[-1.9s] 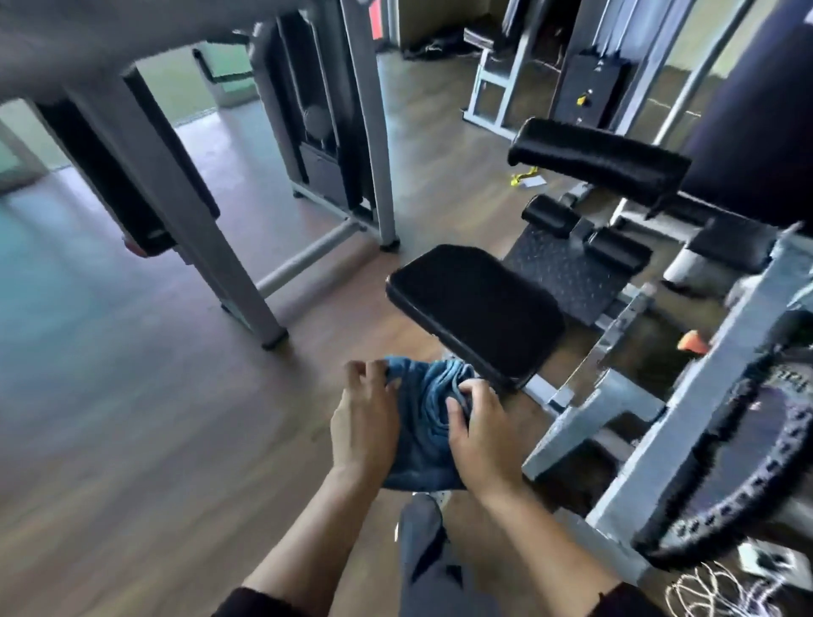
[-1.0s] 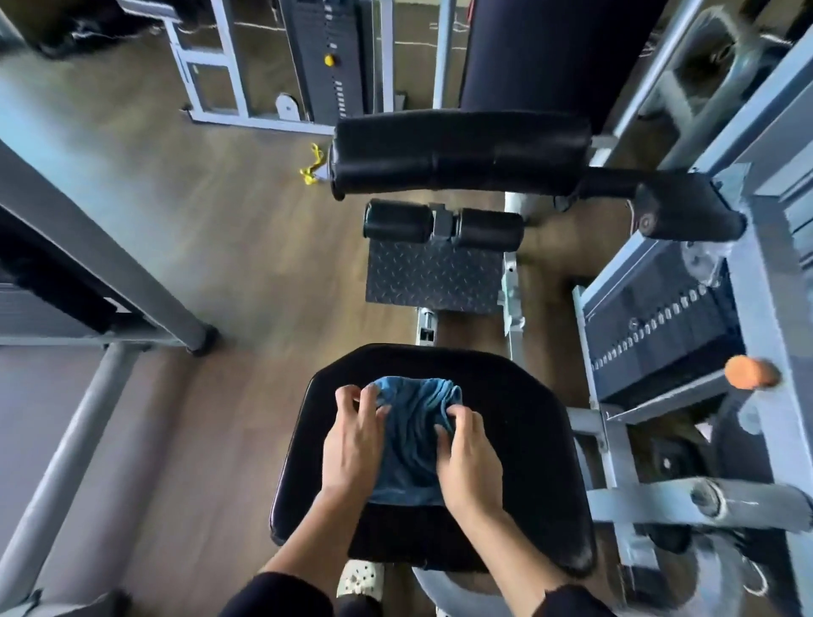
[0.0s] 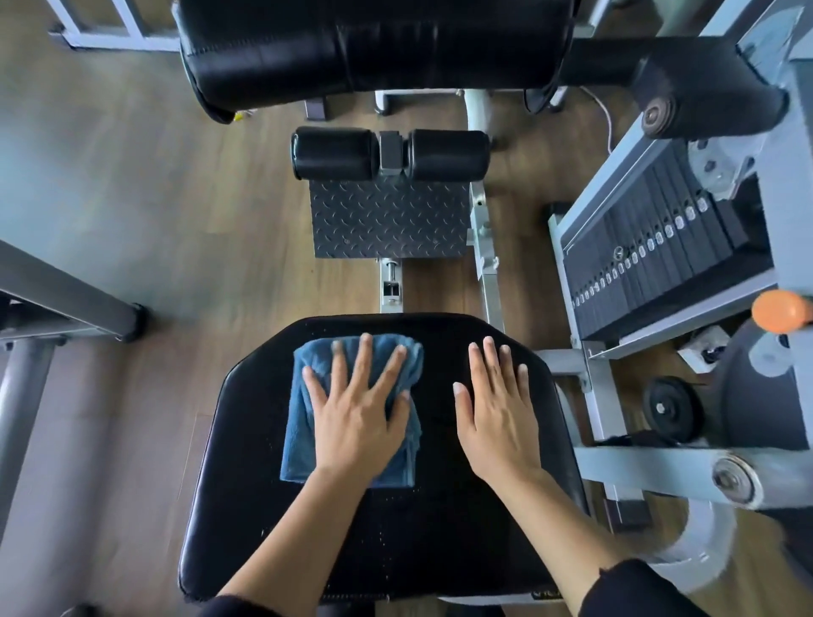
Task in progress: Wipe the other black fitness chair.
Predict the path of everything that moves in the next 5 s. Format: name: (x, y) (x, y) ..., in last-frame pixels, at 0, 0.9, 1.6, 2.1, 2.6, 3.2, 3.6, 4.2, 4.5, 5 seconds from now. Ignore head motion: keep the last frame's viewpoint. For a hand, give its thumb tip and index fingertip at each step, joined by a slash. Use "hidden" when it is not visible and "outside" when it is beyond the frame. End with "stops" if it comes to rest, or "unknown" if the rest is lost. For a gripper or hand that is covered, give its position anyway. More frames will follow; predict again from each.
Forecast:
blue cleaning cloth: (352, 411) (316, 396) (325, 390) (274, 447) (238, 475) (273, 546) (265, 519) (253, 439) (286, 416) (287, 381)
left hand: (402, 392)/(397, 349) (351, 378)/(360, 346) (357, 372)/(364, 337) (310, 430)/(321, 390) (272, 450)/(285, 408) (312, 520)/(325, 470) (301, 492)/(314, 446) (281, 416)/(298, 380) (315, 404)/(334, 371) (311, 360)/(322, 330)
right hand: (461, 382)/(477, 345) (460, 378)/(474, 345) (463, 379)/(475, 343) (450, 394)/(464, 356) (464, 414)/(477, 371) (451, 452)/(462, 403) (455, 442)/(466, 395) (459, 400)/(473, 359) (463, 388)/(478, 350) (478, 387)/(493, 351)

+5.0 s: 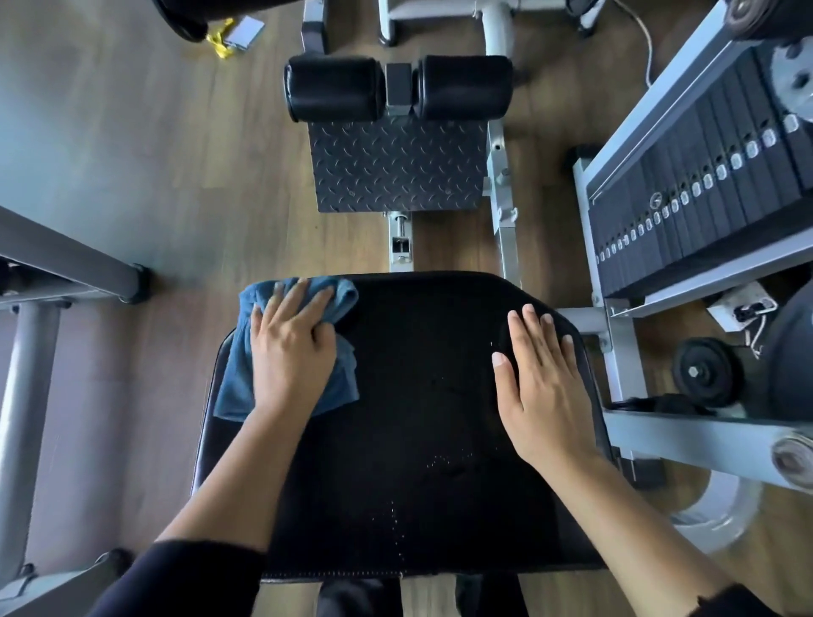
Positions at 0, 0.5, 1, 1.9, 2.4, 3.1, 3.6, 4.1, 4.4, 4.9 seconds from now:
blue cleaning cloth: (287, 349) (288, 343) (331, 371) (375, 379) (373, 351) (397, 354) (407, 319) (452, 328) (429, 316) (439, 337)
left hand: (312, 325)/(323, 292) (316, 323)/(330, 289) (365, 356)/(385, 322) (408, 371)/(431, 338) (404, 335)/(419, 305) (425, 345)/(450, 316) (444, 305)/(454, 284) (488, 322)/(513, 303) (467, 307)/(487, 288) (474, 330)/(501, 307)
right hand: (500, 354)/(516, 314) (502, 360)/(518, 321) (513, 358)/(527, 315) (544, 375)/(550, 334) (546, 374)/(550, 334) (547, 373)/(552, 336) (547, 371)/(548, 337) stops

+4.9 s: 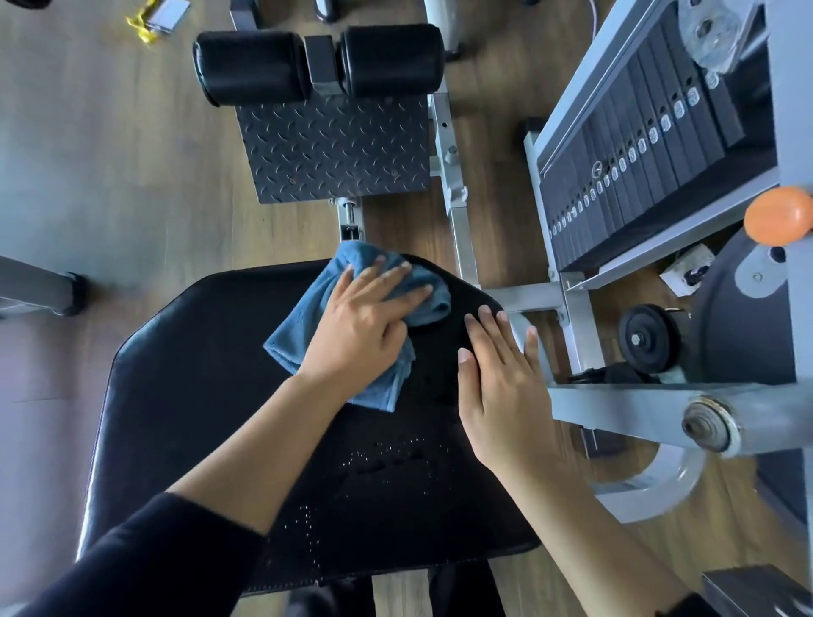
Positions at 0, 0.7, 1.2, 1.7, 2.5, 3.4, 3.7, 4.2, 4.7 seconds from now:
blue cleaning cloth: (356, 327) (303, 337) (327, 382) (359, 413) (407, 389) (311, 382) (331, 373) (292, 379) (253, 360)
left hand: (390, 317)/(421, 290) (340, 319)/(364, 290) (365, 372)/(398, 338) (396, 408)/(435, 380) (439, 384)/(478, 364) (342, 372)/(377, 338) (364, 362)/(398, 331) (324, 370)/(360, 339) (285, 347)/(323, 320)
right hand: (469, 349)/(471, 319) (466, 347)/(473, 319) (467, 356)/(473, 319) (493, 439)/(506, 386) (513, 443)/(513, 391) (463, 337)/(472, 289) (443, 338)/(454, 298) (446, 332)/(453, 298) (442, 329)/(451, 299)

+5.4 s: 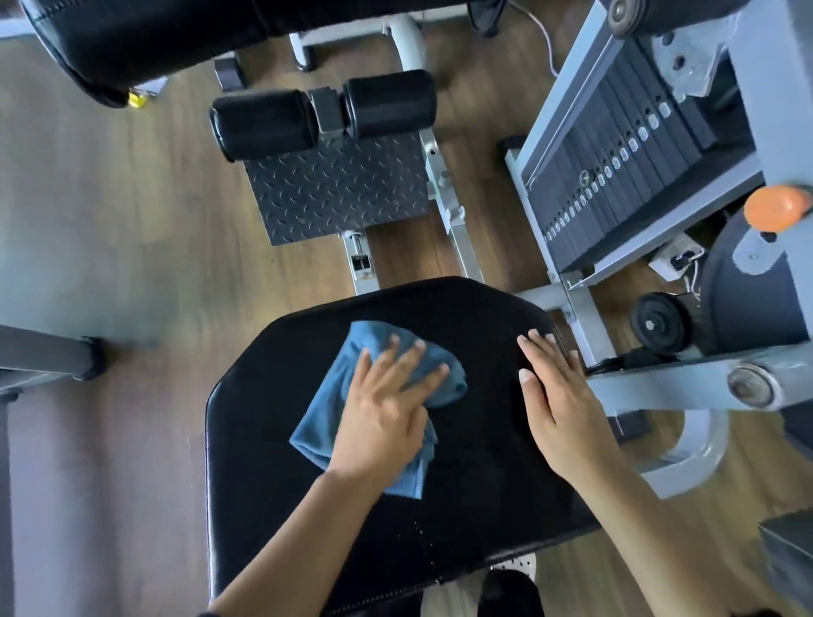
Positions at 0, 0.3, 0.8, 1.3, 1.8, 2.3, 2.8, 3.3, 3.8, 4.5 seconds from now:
blue cleaning cloth: (377, 407) (360, 420) (439, 427) (496, 472) (507, 515) (477, 545) (371, 558) (308, 541) (278, 491) (277, 452)
left hand: (408, 400)/(437, 369) (393, 402)/(412, 371) (473, 413)/(490, 382) (548, 455)/(549, 417) (560, 499)/(563, 460) (526, 530)/(535, 487) (416, 513)/(411, 471) (350, 484)/(345, 446) (321, 439)/(316, 407) (317, 413)/(319, 380)
right hand: (524, 371)/(519, 337) (546, 406)/(536, 360) (580, 411)/(554, 363) (592, 427)/(563, 376) (600, 417)/(571, 376) (605, 425)/(580, 380) (526, 447)/(509, 390) (501, 432)/(491, 377) (475, 431)/(469, 379) (499, 406)/(496, 358)

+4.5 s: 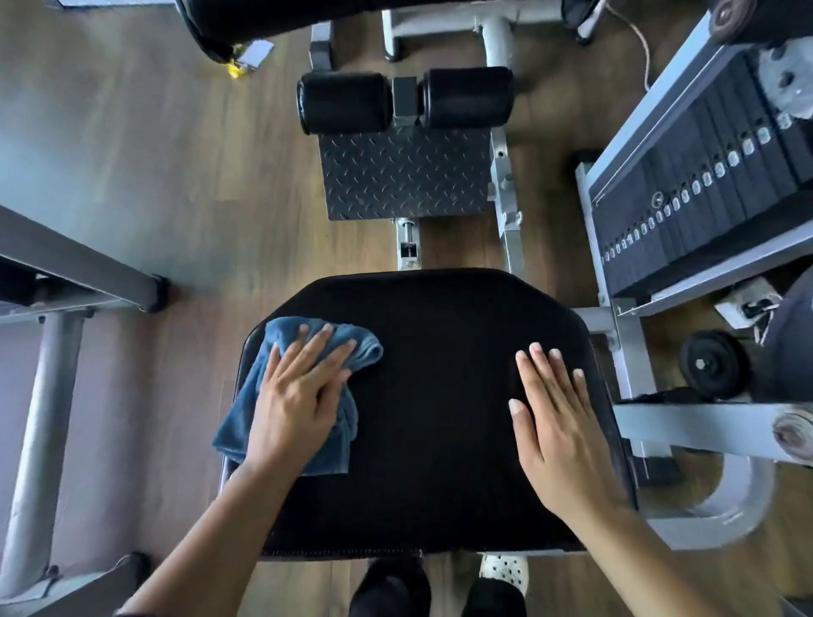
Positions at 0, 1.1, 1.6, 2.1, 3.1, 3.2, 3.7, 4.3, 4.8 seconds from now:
blue cleaning cloth: (297, 396) (504, 312) (358, 303) (273, 348) (332, 523) (332, 518) (432, 513) (398, 521) (394, 499)
left hand: (340, 369)/(347, 340) (568, 301)/(564, 298) (408, 265)/(407, 257) (304, 312)/(298, 291) (372, 593)/(357, 471) (379, 600)/(361, 465) (481, 570)/(467, 478) (477, 598)/(449, 456) (298, 446)/(289, 395)
right hand: (515, 399)/(522, 354) (567, 391)/(584, 355) (555, 378)/(576, 342) (445, 369)/(459, 327) (478, 562)/(497, 463) (484, 570)/(504, 466) (507, 541)/(533, 459) (539, 566)/(543, 466) (312, 585)/(343, 451)

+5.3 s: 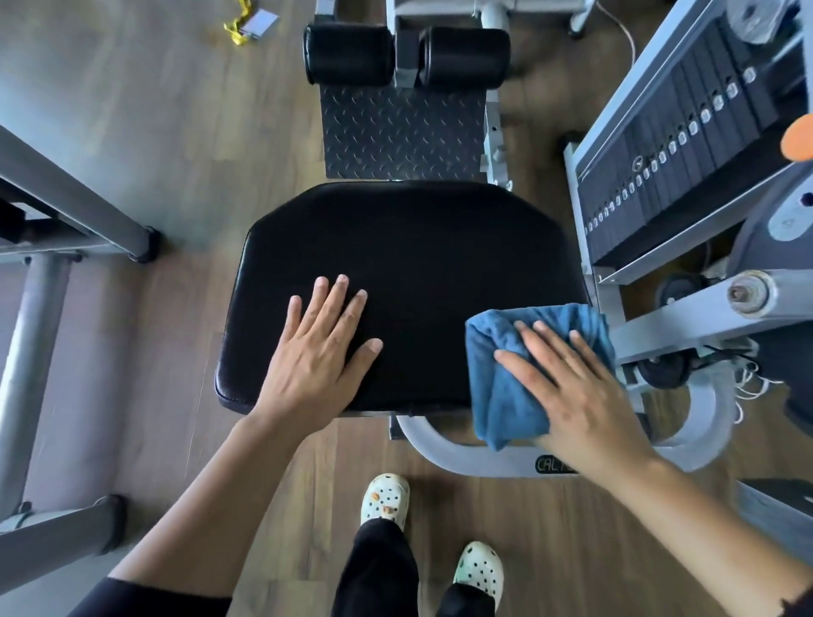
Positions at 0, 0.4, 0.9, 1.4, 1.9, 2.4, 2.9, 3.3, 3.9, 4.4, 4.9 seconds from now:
blue cleaning cloth: (539, 370) (470, 370) (567, 358) (508, 323) (483, 287) (475, 254) (459, 227) (481, 211) (412, 210) (407, 224) (413, 252)
left hand: (377, 336)/(360, 285) (376, 359)/(357, 305) (371, 352)/(356, 305) (381, 280)/(358, 239) (379, 230)/(370, 194) (368, 216)/(359, 184) (357, 207)/(348, 178) (344, 201)/(330, 171) (317, 206)/(303, 175) (299, 219)/(290, 189) (300, 235)/(290, 202)
right hand: (514, 418)/(504, 349) (442, 406)/(415, 341) (531, 405)/(540, 329) (431, 352)/(459, 289) (417, 304)/(437, 249) (413, 262)/(435, 218) (398, 227)/(422, 190) (419, 193)/(447, 173) (353, 220)/(374, 183) (342, 233)/(368, 197) (344, 263)/(372, 218)

